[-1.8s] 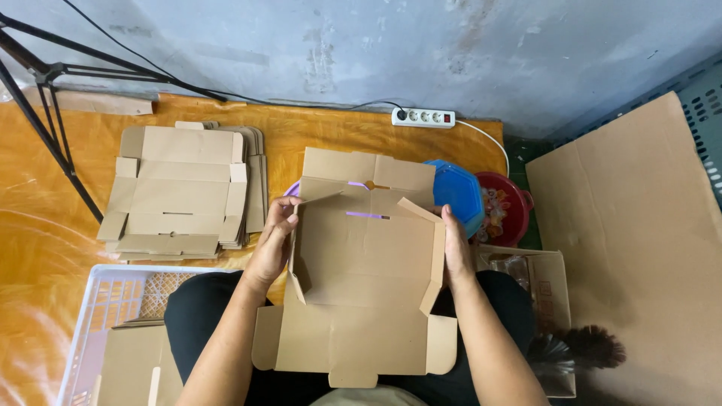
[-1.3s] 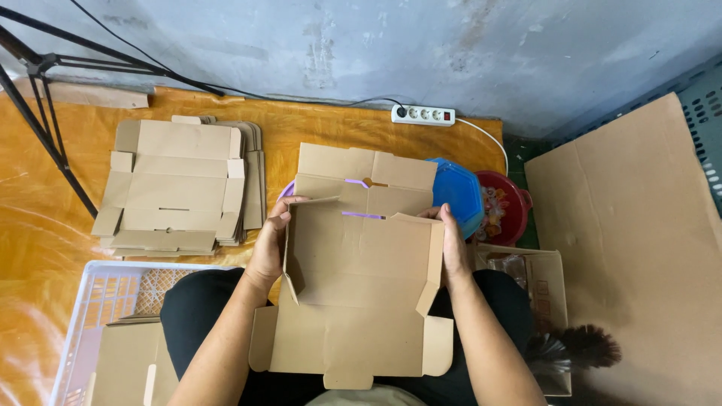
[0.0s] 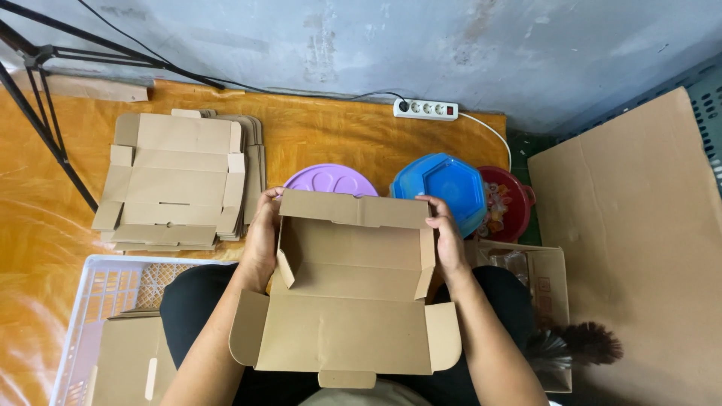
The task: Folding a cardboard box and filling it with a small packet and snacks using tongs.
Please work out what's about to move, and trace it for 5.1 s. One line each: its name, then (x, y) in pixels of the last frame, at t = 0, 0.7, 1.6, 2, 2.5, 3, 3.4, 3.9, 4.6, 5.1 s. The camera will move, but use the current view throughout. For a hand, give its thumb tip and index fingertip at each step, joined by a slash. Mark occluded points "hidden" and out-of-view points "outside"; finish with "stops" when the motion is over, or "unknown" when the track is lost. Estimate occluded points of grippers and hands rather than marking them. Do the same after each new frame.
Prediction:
brown folding cardboard box: (352, 276) (357, 287) (340, 154) (361, 169) (344, 197) (337, 196) (337, 195) (339, 195) (337, 193) (339, 228)
left hand: (280, 202)/(284, 192) (323, 239)/(317, 216) (327, 212)/(304, 207) (228, 195)/(252, 177) (269, 205)/(281, 196) (261, 205)/(268, 198) (249, 198)/(270, 194) (257, 194)/(276, 193) (250, 195)/(262, 191) (253, 193)/(264, 188)
right hand: (430, 221)/(419, 195) (405, 221)/(409, 210) (376, 214)/(405, 180) (419, 209)/(424, 182) (431, 200)/(397, 197) (421, 199)/(388, 202) (425, 196)/(395, 199) (422, 206)/(398, 199) (421, 207)/(416, 188) (416, 196)/(420, 193)

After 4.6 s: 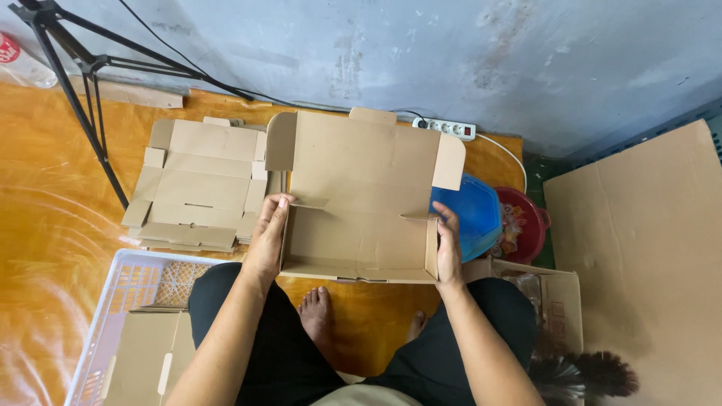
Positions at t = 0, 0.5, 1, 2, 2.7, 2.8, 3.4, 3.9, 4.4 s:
brown folding cardboard box: (360, 203) (359, 236) (359, 226) (360, 228) (360, 234) stops
right hand: (440, 221)/(435, 203) (436, 210)/(438, 208) (459, 206)/(429, 204) (435, 209)/(419, 204) (436, 204)/(415, 202) (435, 205)/(415, 202) (436, 212)/(419, 205) (429, 220)/(417, 204) (427, 215)/(414, 200)

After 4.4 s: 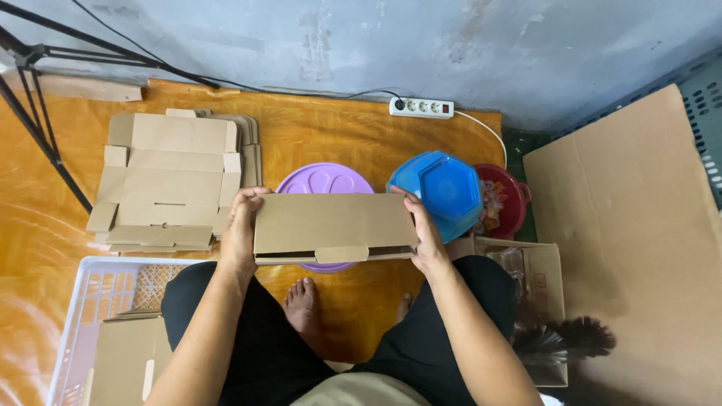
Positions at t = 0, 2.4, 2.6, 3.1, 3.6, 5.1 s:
brown folding cardboard box: (335, 227) (453, 182) stops
sealed clear water cup with red label: hidden hidden hidden (577, 267) (454, 241) (382, 213)
left hand: (256, 200)/(263, 192) (230, 226)/(243, 190) (340, 219)/(328, 209) (425, 245)/(433, 228) (437, 236)/(451, 194) (373, 196)/(376, 177)
right hand: (404, 199)/(391, 185) (459, 283)/(481, 263) (469, 292)/(478, 266) (562, 272)/(600, 251) (450, 237)/(465, 205) (409, 183)/(388, 175)

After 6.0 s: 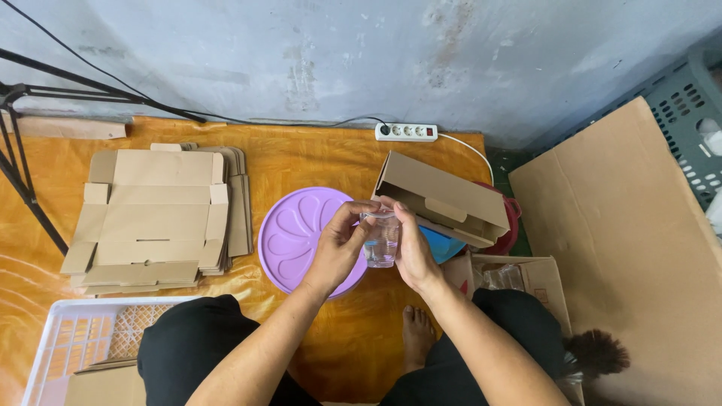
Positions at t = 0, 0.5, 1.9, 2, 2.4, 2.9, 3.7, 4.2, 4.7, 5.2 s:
left hand: (374, 219)/(379, 210) (366, 216)/(375, 205) (369, 214)/(369, 196) (368, 213)/(369, 201) stops
right hand: (399, 201)/(382, 197) (386, 211)/(382, 196) (392, 210)/(388, 200) (393, 209)/(388, 201) (395, 206)/(387, 201) (392, 204)/(382, 200) (385, 206)/(378, 201) (380, 212)/(377, 201) (386, 210)/(382, 203) (391, 203)/(381, 197)

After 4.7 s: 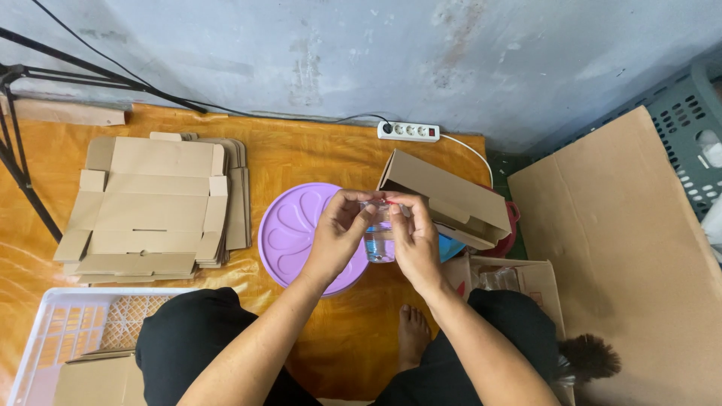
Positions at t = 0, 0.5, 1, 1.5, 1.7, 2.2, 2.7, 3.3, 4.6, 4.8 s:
brown folding cardboard box: (443, 197) (443, 197) (443, 197) (443, 197) (443, 197) (443, 197) (441, 191) (460, 197) (446, 192) (443, 191)
sealed clear water cup with red label: (380, 231) (383, 231) (383, 232) (377, 218) (380, 216) (403, 205) (485, 205) (488, 233) (462, 210) (458, 207)
left hand: (374, 208)/(374, 197) (375, 208)/(378, 201) (379, 209)/(379, 201) (360, 198)/(360, 185) (366, 200)/(363, 185) (365, 184)/(371, 178) (398, 198)/(398, 166) (406, 179)/(400, 160) (392, 169)/(399, 162) (386, 168)/(394, 160)
right hand: (392, 208)/(388, 201) (398, 201)/(387, 195) (395, 203)/(386, 198) (363, 237)/(392, 194) (367, 227)/(394, 192) (375, 222)/(408, 189) (460, 227)/(483, 187) (480, 256)/(484, 216) (467, 217)/(470, 204) (450, 208)/(461, 197)

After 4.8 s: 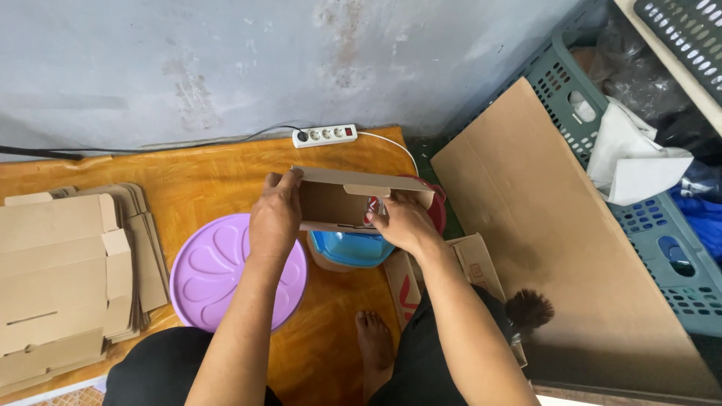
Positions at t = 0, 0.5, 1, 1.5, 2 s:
left hand: (295, 186)/(302, 176) (284, 181)/(288, 172) (289, 181)/(292, 169) (289, 182)/(292, 166) (293, 184)/(288, 161)
right hand: (368, 214)/(379, 198) (362, 214)/(369, 194) (362, 216)/(374, 195) (363, 220)/(380, 199) (400, 226)/(394, 216)

